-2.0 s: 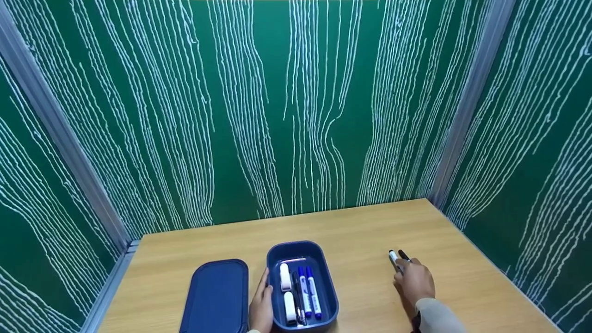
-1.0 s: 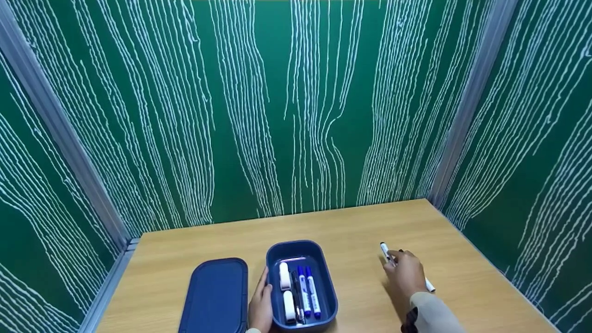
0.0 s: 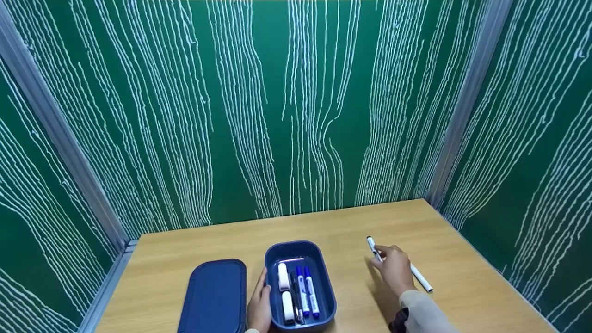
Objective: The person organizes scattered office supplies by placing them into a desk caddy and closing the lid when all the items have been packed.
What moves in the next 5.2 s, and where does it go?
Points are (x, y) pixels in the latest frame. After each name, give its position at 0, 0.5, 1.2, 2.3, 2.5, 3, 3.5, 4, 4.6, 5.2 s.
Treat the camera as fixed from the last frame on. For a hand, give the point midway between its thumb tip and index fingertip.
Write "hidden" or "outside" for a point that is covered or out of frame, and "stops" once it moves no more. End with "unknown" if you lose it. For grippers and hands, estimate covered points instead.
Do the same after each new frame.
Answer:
white marker with black cap: (377, 254) (371, 254) (358, 255) (336, 260) (333, 261) (322, 265) (313, 269) (310, 273) (308, 277) (306, 283)
right hand: (385, 250) (378, 249) (365, 250) (343, 255) (341, 256) (329, 262) (321, 266) (319, 271) (319, 277) (317, 281)

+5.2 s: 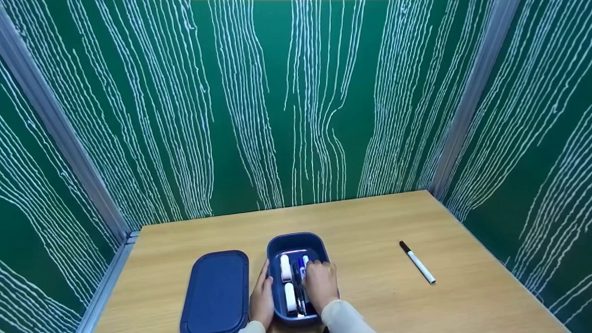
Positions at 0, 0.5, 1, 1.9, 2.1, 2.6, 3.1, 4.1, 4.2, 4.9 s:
right hand: (320, 273) (318, 271) (335, 252) (415, 247) (421, 253) (428, 260) (430, 260) (431, 261) (431, 260) (426, 258)

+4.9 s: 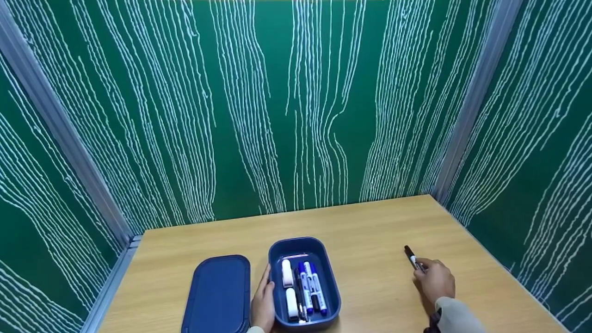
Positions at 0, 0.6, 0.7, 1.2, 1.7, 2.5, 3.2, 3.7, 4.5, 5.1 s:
white marker with black cap: (418, 265) (408, 257) (406, 254) (401, 249) (399, 247) (384, 245) (373, 246) (365, 248) (355, 251) (343, 254)
right hand: (429, 264) (416, 254) (415, 252) (409, 246) (406, 243) (394, 242) (384, 244) (377, 247) (367, 249) (355, 253)

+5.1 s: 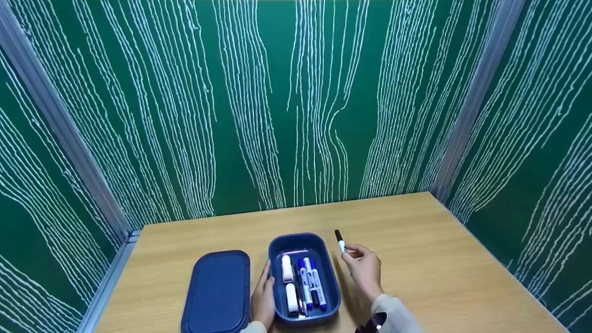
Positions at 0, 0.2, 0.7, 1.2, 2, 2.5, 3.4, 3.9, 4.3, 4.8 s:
white marker with black cap: (344, 250) (341, 252) (332, 256) (323, 260) (315, 270) (314, 276) (315, 280) stops
right hand: (356, 249) (352, 251) (344, 256) (334, 258) (323, 268) (326, 276) (327, 277) (328, 276) (327, 277) (325, 270)

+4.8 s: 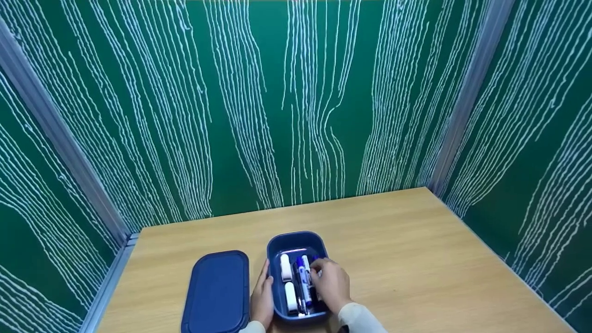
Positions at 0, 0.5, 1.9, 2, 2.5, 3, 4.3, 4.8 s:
left hand: (280, 265) (281, 264) (219, 285) (207, 296) (194, 319) (195, 320) (195, 314) (195, 313)
right hand: (323, 267) (335, 248) (332, 243) (332, 243) (333, 242) (325, 229) (252, 249) (255, 248)

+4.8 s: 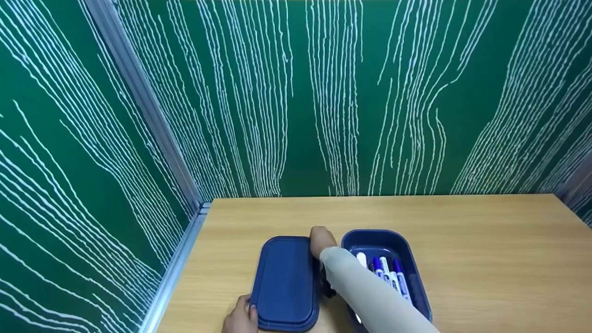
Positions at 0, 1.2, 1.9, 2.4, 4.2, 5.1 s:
dark blue plastic lid: (286, 281) (281, 273) (286, 269) (297, 273) (291, 265) (310, 267)
left hand: (264, 298) (286, 300) (323, 311) (334, 319) unknown
right hand: (325, 239) (329, 236) (331, 229) (308, 218) (317, 211) (324, 210)

